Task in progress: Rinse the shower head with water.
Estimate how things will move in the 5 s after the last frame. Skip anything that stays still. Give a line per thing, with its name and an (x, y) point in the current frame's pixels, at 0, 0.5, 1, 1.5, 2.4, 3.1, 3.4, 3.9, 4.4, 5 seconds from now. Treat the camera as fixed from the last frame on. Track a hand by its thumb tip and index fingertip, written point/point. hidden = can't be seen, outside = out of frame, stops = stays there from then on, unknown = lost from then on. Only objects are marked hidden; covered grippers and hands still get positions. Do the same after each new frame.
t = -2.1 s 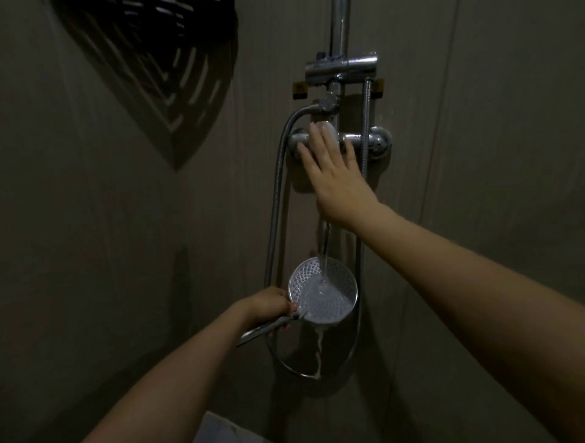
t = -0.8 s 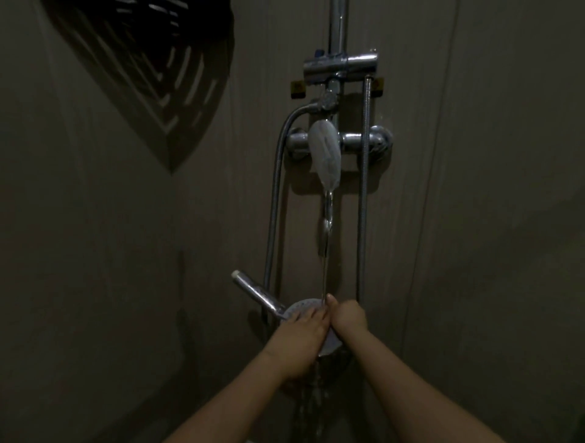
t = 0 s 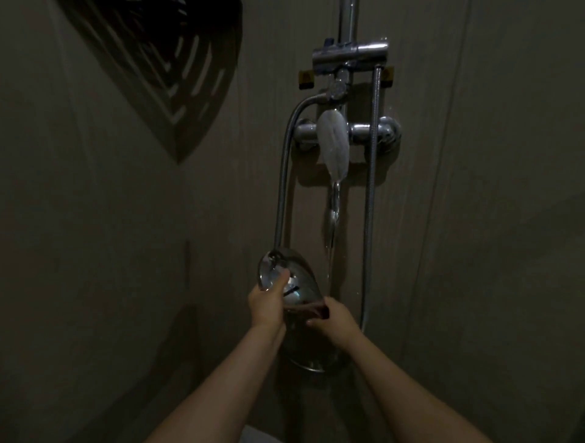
round chrome handheld shower head: (289, 281) (289, 285) (305, 290) (319, 289) (314, 305) (299, 291) (286, 294) (271, 281) (279, 278) (325, 288)
left hand: (291, 274)/(288, 273) (257, 277)/(274, 294) (292, 285)/(299, 283) (288, 271)/(309, 281) (308, 272)/(317, 288) (262, 267)/(277, 273) (241, 285)/(261, 298) (266, 260)/(276, 274) (310, 292)/(308, 286) (312, 297)/(314, 287)
right hand: (304, 325)/(308, 311) (312, 319)/(323, 296) (339, 308)/(331, 287) (342, 308)/(346, 297) (310, 260)/(314, 267) (335, 295)/(336, 322) (342, 293)/(350, 326) (322, 309)/(339, 315) (322, 331)/(334, 312) (354, 299)/(355, 291)

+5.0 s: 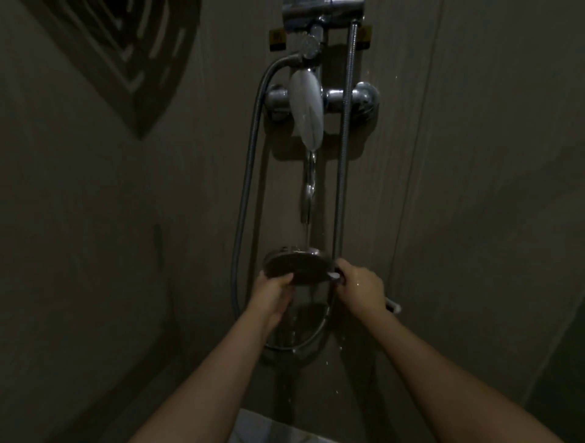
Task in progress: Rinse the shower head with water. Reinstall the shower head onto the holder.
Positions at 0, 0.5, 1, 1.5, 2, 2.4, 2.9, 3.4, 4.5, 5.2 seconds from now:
round chrome handheld shower head: (303, 267) (293, 280) (298, 277) (278, 282) (265, 256) (229, 240) (217, 231) (225, 250) (214, 222) (122, 93)
left hand: (289, 276)/(291, 265) (255, 264)/(268, 278) (290, 266)/(287, 243) (237, 282)/(250, 281) (259, 277)/(257, 274) (240, 257)/(241, 249) (219, 250)/(216, 245) (221, 267)/(215, 256) (186, 225)/(209, 223) (169, 139)/(168, 130)
right hand: (332, 276)/(333, 268) (332, 296)/(318, 262) (314, 278)/(313, 268) (306, 283)/(321, 275) (295, 271)/(311, 285) (271, 227)/(282, 237) (285, 144)/(283, 172) (206, 170)/(215, 139) (245, 305)/(244, 298) (175, 198)/(173, 173)

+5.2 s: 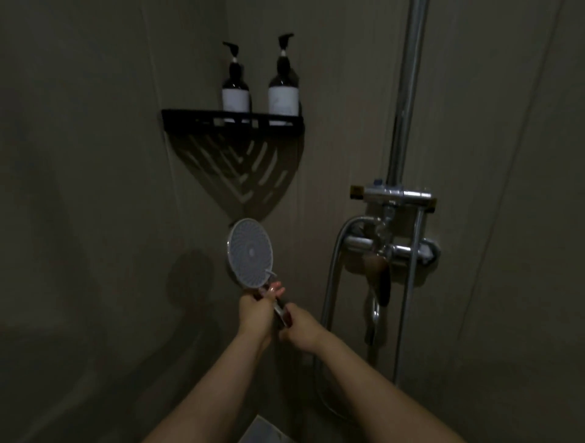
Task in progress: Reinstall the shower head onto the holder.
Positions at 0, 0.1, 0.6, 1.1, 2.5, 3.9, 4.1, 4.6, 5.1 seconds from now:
round chrome handheld shower head: (253, 259) (247, 240) (213, 100) (251, 27) (281, 56) outside outside outside outside
flexible metal shower hose: (324, 397) (324, 397) (324, 397) (324, 397) (411, 328) (321, 279) (324, 281) (323, 293) (315, 294)
left hand: (279, 291)/(278, 283) (273, 274)/(272, 265) (247, 142)/(242, 138) (283, 72)/(281, 67) (310, 91)/(302, 90) outside outside outside outside
right hand: (280, 334)/(282, 323) (274, 320)/(273, 304) (251, 203)/(250, 181) (336, 154)/(340, 150) (431, 149)/(424, 155) (268, 4)/(261, 19) (265, 13)/(260, 21) (264, 39)/(268, 60) (242, 21)/(237, 33)

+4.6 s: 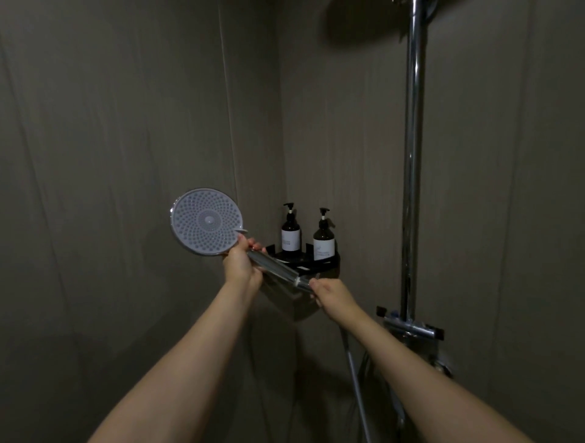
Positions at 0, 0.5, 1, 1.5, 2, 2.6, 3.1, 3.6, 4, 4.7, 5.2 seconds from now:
round chrome handheld shower head: (214, 226) (198, 230) (184, 241) (206, 267) (232, 277) (242, 287) (250, 288) (252, 287) (253, 291) (252, 295) (254, 297)
flexible metal shower hose: (357, 393) (350, 394) (346, 406) (381, 423) (446, 442) (427, 442) outside outside outside outside outside
left hand: (243, 234)/(249, 240) (235, 236)/(237, 241) (226, 246)/(233, 264) (248, 256)/(261, 276) (271, 270)/(285, 292) (278, 279)/(291, 297) (283, 279)/(297, 297) (285, 278)/(298, 298) (283, 280)/(297, 301) (285, 285)/(299, 306) (288, 286)/(301, 307)
right hand: (309, 279)/(311, 299) (298, 285)/(296, 281) (295, 306)/(300, 325) (324, 326)/(327, 322) (354, 333)/(351, 339) (357, 343)/(359, 337) (365, 327)/(365, 341) (365, 332)/(368, 334) (370, 327)/(369, 332) (365, 339)/(367, 341) (369, 336)/(369, 344)

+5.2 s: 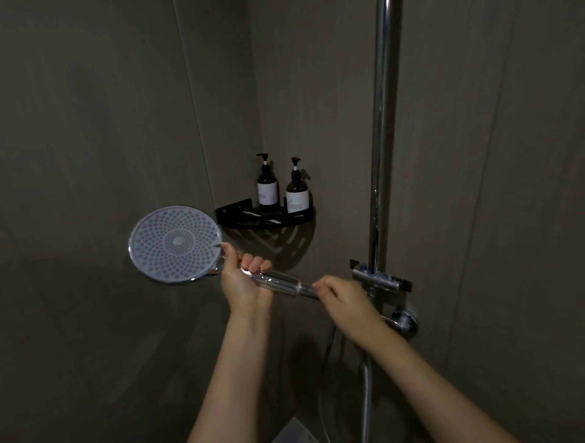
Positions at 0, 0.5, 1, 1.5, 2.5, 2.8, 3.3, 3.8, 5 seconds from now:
round chrome handheld shower head: (184, 247) (189, 246) (197, 243) (221, 231) (261, 234) (267, 230) (271, 232) (265, 243) (258, 237)
flexible metal shower hose: (367, 402) (375, 402) (368, 401) (362, 405) (370, 433) (349, 424) (362, 411) (335, 383) (335, 383)
left hand: (228, 237)/(238, 258) (232, 239)/(242, 257) (239, 239)/(248, 256) (259, 238)/(268, 254) (304, 253)/(299, 267) (302, 253)/(298, 271) (312, 255)/(304, 270) (295, 266)/(286, 277) (289, 259)/(283, 272)
right hand: (308, 286)/(308, 294) (308, 290)/(308, 298) (308, 280)/(313, 301) (298, 323)/(309, 316) (310, 340)/(318, 334) (308, 332)/(312, 329) (307, 343)/(321, 338) (370, 299)/(363, 302) (360, 293)/(354, 294)

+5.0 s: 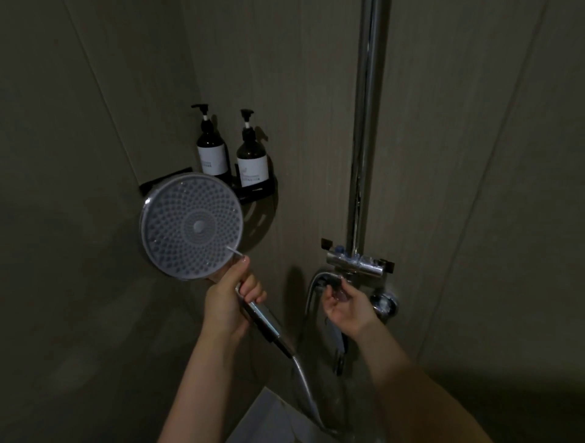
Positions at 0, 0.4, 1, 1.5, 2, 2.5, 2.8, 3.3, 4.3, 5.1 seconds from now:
round chrome handheld shower head: (199, 233) (212, 232) (206, 234) (227, 231) (221, 237) (232, 236) (227, 239) (222, 237) (217, 239) (214, 251)
chrome faucet lever: (336, 338) (336, 338) (336, 338) (336, 338) (336, 338) (336, 338) (336, 338) (336, 338) hidden (339, 325)
left hand: (248, 258)/(240, 283) (260, 258)/(251, 279) (256, 257)/(247, 278) (273, 257)/(263, 278) (266, 261)/(255, 281) (273, 261)/(264, 279) (266, 265)/(255, 284) (262, 261)/(252, 282) (258, 265)/(248, 286) (235, 283)/(235, 285)
right hand: (337, 281)/(330, 283) (332, 287)/(334, 288) (332, 285)/(332, 287) (333, 285)/(332, 288) (332, 281)/(331, 283) (338, 287)/(340, 294) (338, 289)/(342, 296) (331, 289)/(332, 290) (355, 287)/(332, 288) (356, 308)/(350, 305)

